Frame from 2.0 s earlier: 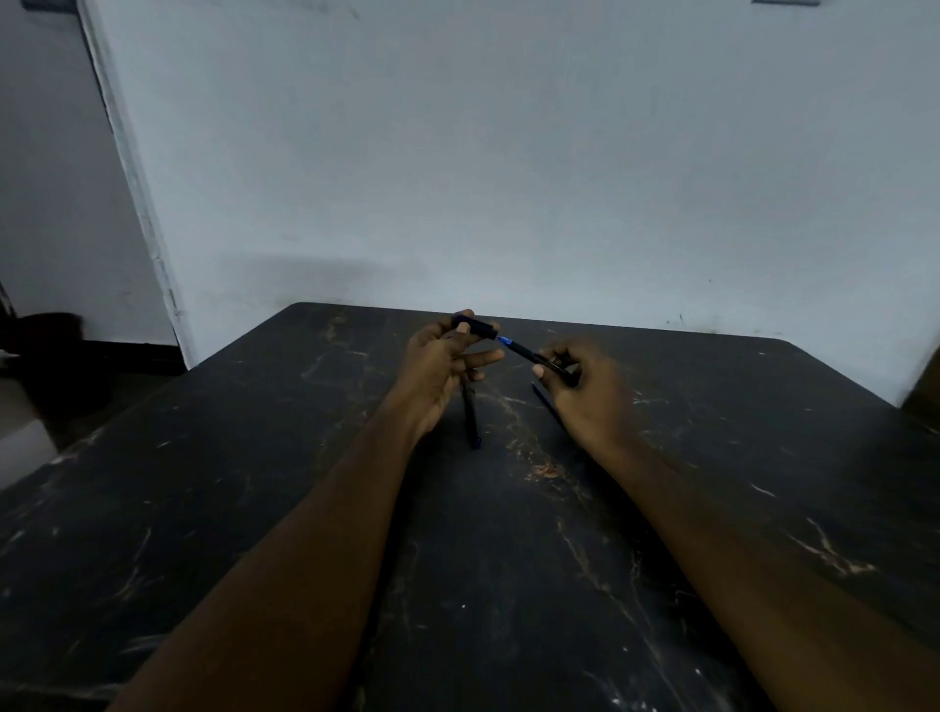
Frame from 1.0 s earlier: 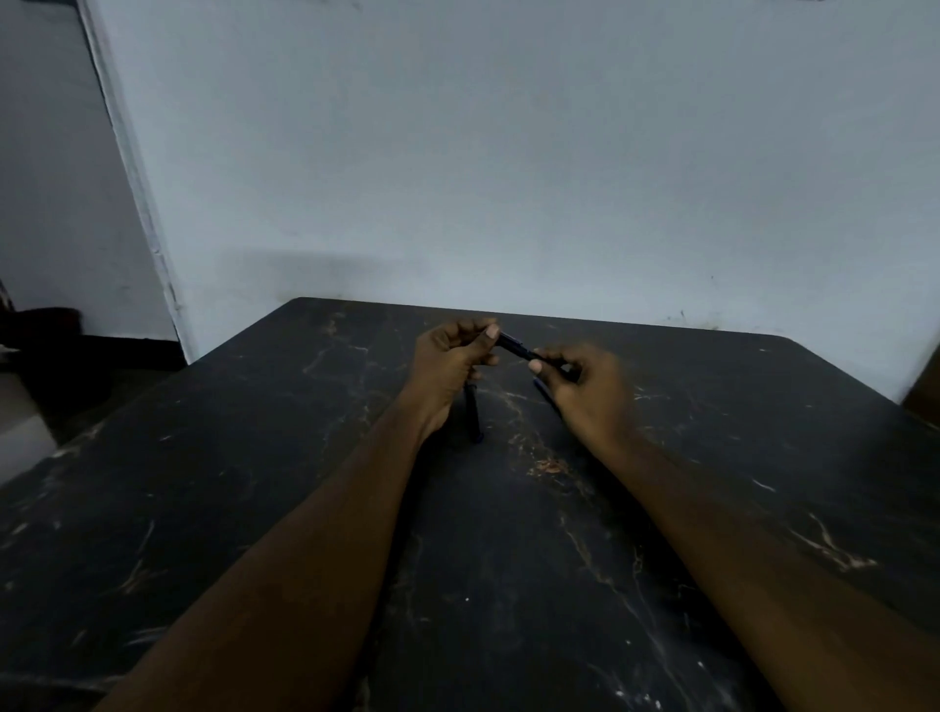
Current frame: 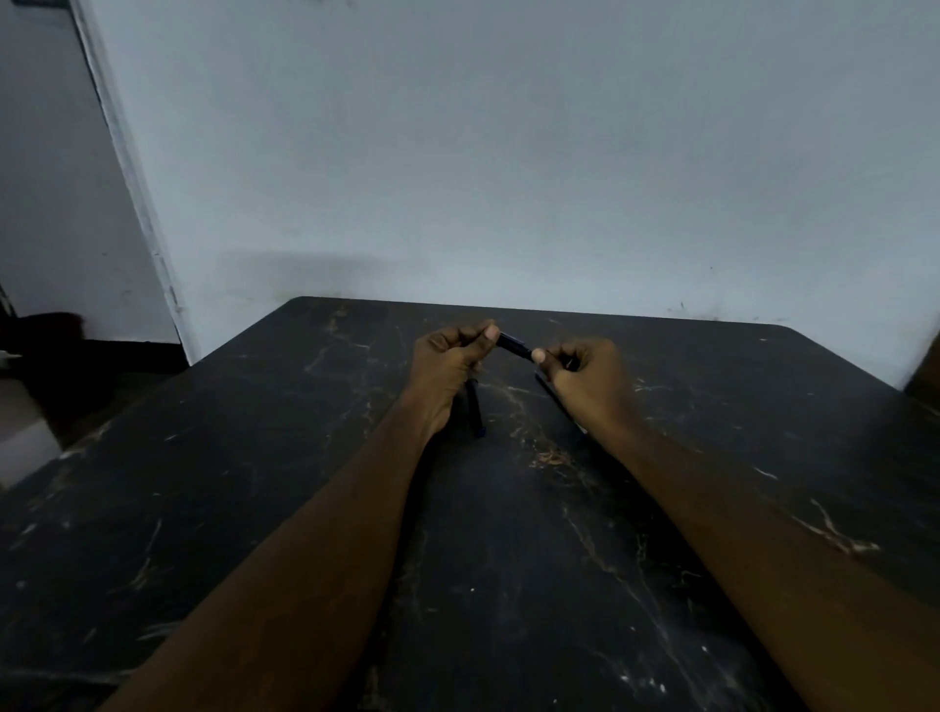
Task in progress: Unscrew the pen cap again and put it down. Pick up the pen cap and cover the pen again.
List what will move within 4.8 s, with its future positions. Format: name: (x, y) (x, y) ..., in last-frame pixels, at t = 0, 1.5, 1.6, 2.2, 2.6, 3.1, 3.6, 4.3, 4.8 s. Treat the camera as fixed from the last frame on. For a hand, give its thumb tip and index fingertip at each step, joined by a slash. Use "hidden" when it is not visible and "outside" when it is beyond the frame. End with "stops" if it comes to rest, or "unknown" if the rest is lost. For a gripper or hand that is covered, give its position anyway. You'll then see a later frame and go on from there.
black pen: (532, 355) (591, 390) (592, 390) (593, 392) (594, 394) hidden hidden hidden hidden
black pen cap: (510, 344) (573, 370) (572, 370) (571, 370) (570, 370) hidden hidden hidden hidden
black pen with blue tip: (474, 407) (474, 407) (474, 407) (474, 407) (476, 388) (495, 395) (514, 346) (532, 347) (531, 346)
black pen cap: hidden hidden hidden (468, 373) (473, 373) (476, 378) (483, 325) (513, 336) (510, 334)
left hand: (493, 331)/(495, 331) (493, 346)/(491, 340) (490, 349)/(490, 343) (462, 345)/(463, 338) (448, 335)/(450, 333) (467, 345)/(464, 340) (467, 314)/(468, 317) (507, 323)/(509, 327) (503, 328)/(504, 319)
right hand: (537, 351)/(540, 378) (581, 381)/(591, 386) (578, 379)/(593, 387) (552, 369)/(562, 369) (478, 407)/(485, 407) (503, 398)/(534, 408) (529, 364)/(538, 363) (531, 357)/(536, 355) (527, 344)/(531, 374)

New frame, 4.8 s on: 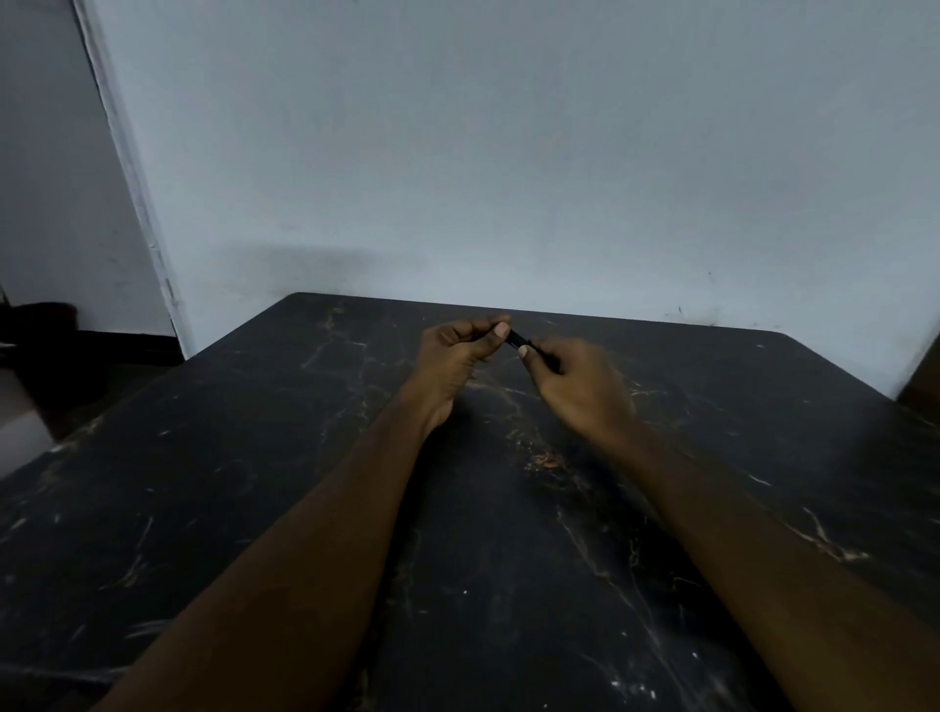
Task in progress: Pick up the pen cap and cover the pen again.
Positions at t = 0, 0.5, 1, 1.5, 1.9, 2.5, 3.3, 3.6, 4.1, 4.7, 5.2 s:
black pen with blue tip: (529, 348) (527, 347) (547, 356) (549, 353) (546, 338) (541, 343) (544, 345) (543, 348) (549, 346) stops
black pen cap: (508, 335) (503, 331) (461, 355) hidden hidden hidden hidden hidden hidden hidden hidden
black and blue pen tip section: hidden hidden (531, 342) (532, 340) (524, 325) stops
left hand: (501, 330)/(503, 320) (499, 324)/(501, 317) (462, 328)/(467, 343) (458, 345)/(453, 352) (498, 316)/(497, 316) (509, 310)/(514, 307) (506, 319)/(503, 306) (505, 311)/(496, 306) (507, 313)/(510, 316) stops
right hand: (525, 346)/(529, 376) (520, 343)/(521, 353) (532, 355)/(542, 363) (540, 357)/(550, 360) (546, 335)/(538, 341) (530, 339)/(528, 359) (538, 342)/(542, 366) (532, 344)/(534, 363) (540, 342)/(539, 365) (542, 340)/(538, 359) (542, 340)/(536, 355)

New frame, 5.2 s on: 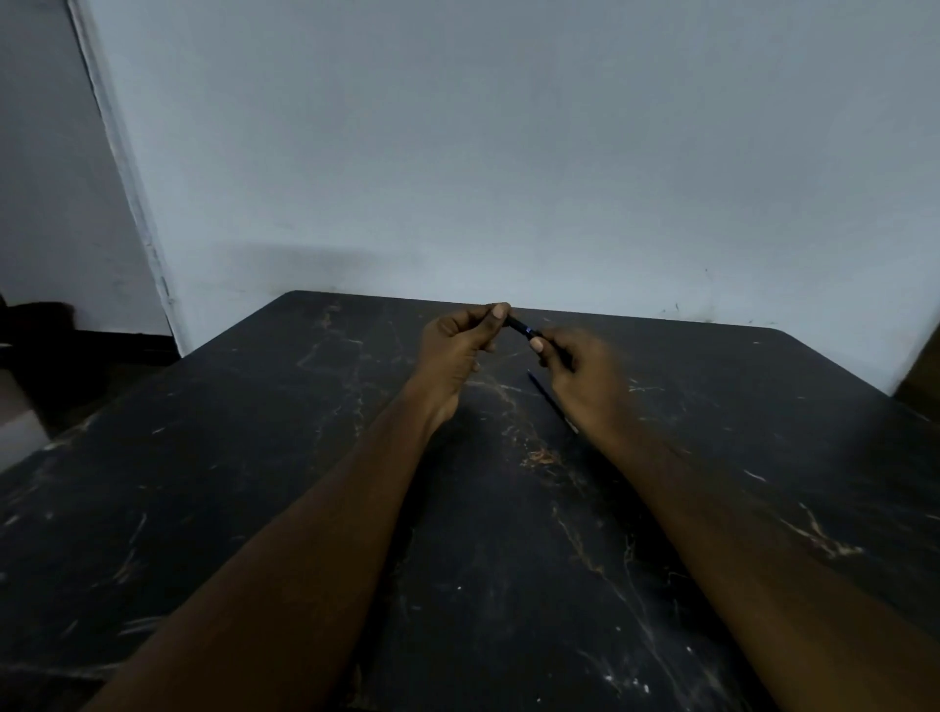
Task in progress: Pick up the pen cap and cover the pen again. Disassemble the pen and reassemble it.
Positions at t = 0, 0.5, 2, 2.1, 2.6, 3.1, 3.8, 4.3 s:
black pen with blue tip: (546, 342) (548, 341) (555, 352) (558, 352) (561, 353) (562, 352) (556, 356) (568, 348)
black and blue pen tip section: (515, 323) (515, 320) (462, 314) (458, 324) (463, 353) (468, 381) stops
blue ink refill: hidden hidden (520, 332) (523, 332) (525, 330) (527, 329) (509, 329) (487, 338)
left hand: (501, 307)/(507, 311) (505, 312)/(510, 301) (450, 292)/(456, 313) (448, 297)/(455, 318) (476, 361)/(461, 355) (478, 314)/(478, 326) (485, 307)/(484, 328) (443, 301)/(452, 311)
right hand: (537, 336)/(532, 352) (537, 338)/(532, 346) (540, 347)/(533, 338) (543, 347)/(539, 340) (544, 346)/(542, 339) (543, 344)/(537, 339) (538, 350)/(533, 345) (553, 343)/(552, 352)

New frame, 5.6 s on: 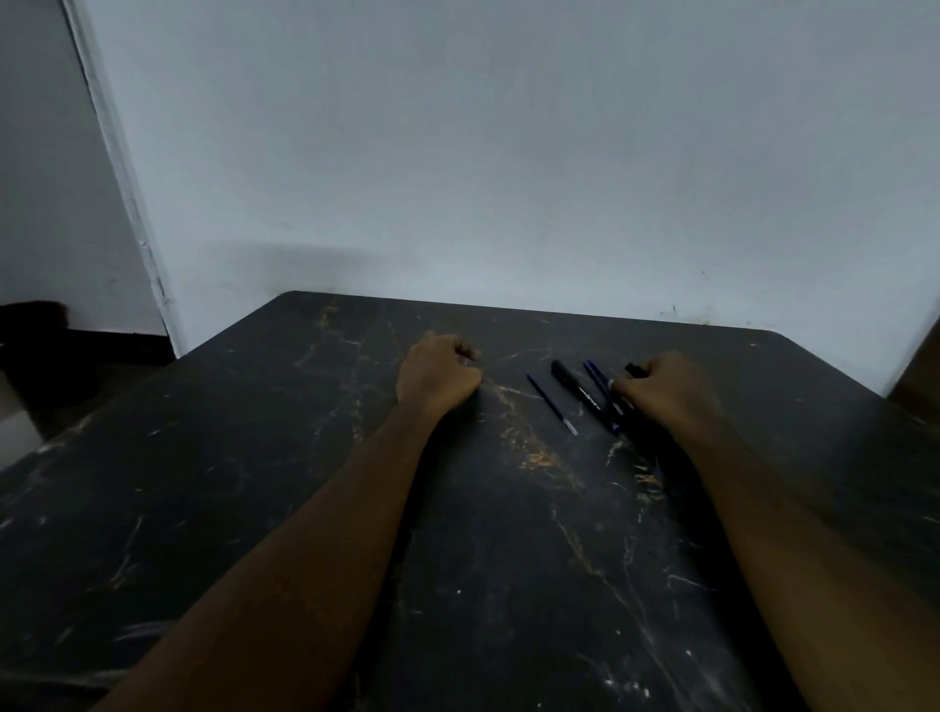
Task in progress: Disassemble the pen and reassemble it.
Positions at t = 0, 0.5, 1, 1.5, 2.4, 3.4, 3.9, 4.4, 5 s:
black pen with blue tip: (636, 371) (631, 373) (598, 360) (563, 373) (572, 345) (549, 354) (546, 353) (547, 353) (558, 352)
blue ink refill: (552, 404) (552, 404) (552, 404) (535, 389) (500, 328) (482, 314) (506, 329) (510, 331) (527, 317)
left hand: (471, 371)/(478, 357) (459, 365)/(475, 362) (464, 348)/(469, 350) (475, 336)/(475, 345) (479, 303)/(485, 312) (461, 294)/(468, 307) (495, 309)/(506, 324) (499, 318)/(510, 334) (471, 353)/(457, 361)
right hand: (615, 383)/(633, 399) (612, 376)/(630, 402) (579, 366)/(600, 387) (542, 387)/(569, 392) (535, 329)/(547, 361) (529, 350)/(528, 346) (525, 352)/(536, 350) (522, 347)/(528, 359) (538, 340)/(540, 360)

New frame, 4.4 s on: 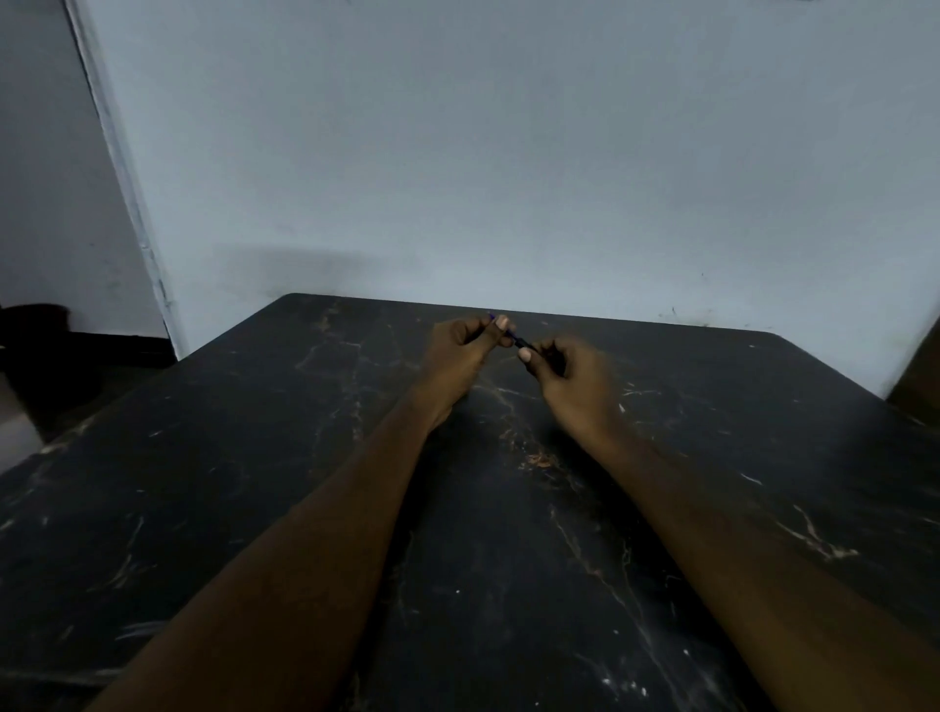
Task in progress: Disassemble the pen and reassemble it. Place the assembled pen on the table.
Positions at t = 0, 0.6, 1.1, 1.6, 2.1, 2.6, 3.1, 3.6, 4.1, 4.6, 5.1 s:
black and blue pen tip section: (462, 386) (462, 386) (470, 374) (483, 367) (460, 312) (467, 319) (477, 321) (505, 332) stops
left hand: (499, 320)/(509, 336) (471, 355)/(457, 363) (481, 370)/(460, 383) (491, 359)/(471, 373) (454, 304)/(470, 309) (466, 302)/(479, 321) (477, 303)/(485, 321) (502, 320)/(502, 332) (502, 327)/(502, 330) (504, 331)/(510, 315) (498, 319)/(501, 326)

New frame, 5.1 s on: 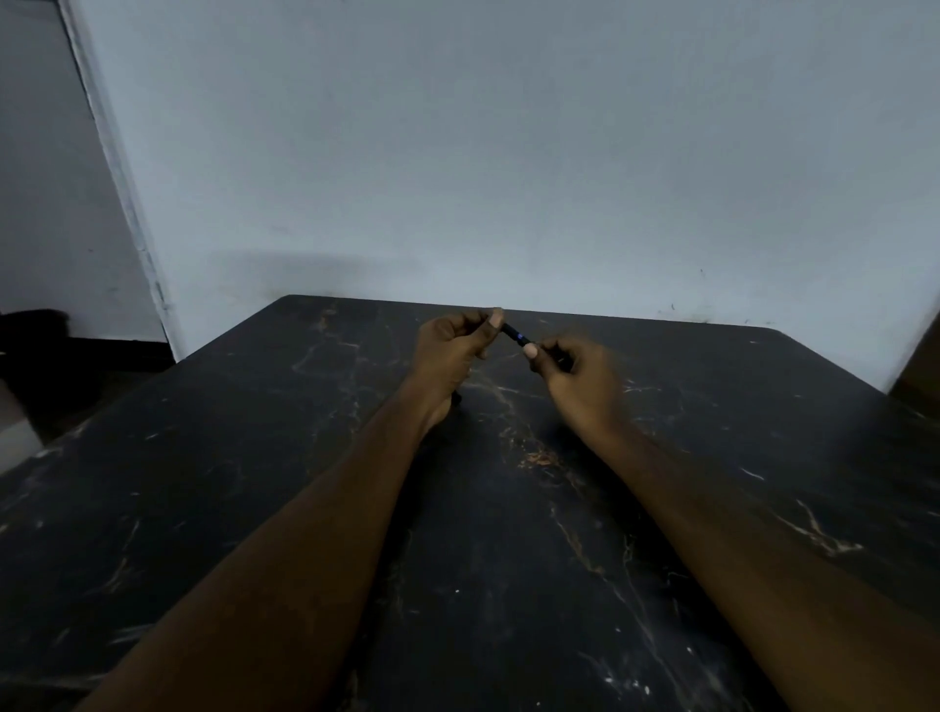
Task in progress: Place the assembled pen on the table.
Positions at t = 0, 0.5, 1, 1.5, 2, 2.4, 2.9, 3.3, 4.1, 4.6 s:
left hand: (495, 317)/(499, 323) (501, 312)/(497, 335) (501, 309)/(497, 326) (503, 318)/(506, 309) (500, 317)/(505, 315) (504, 314)/(504, 330) (502, 311)/(507, 322) (499, 315)/(507, 322) (488, 310)/(491, 322) (470, 379)/(462, 380)

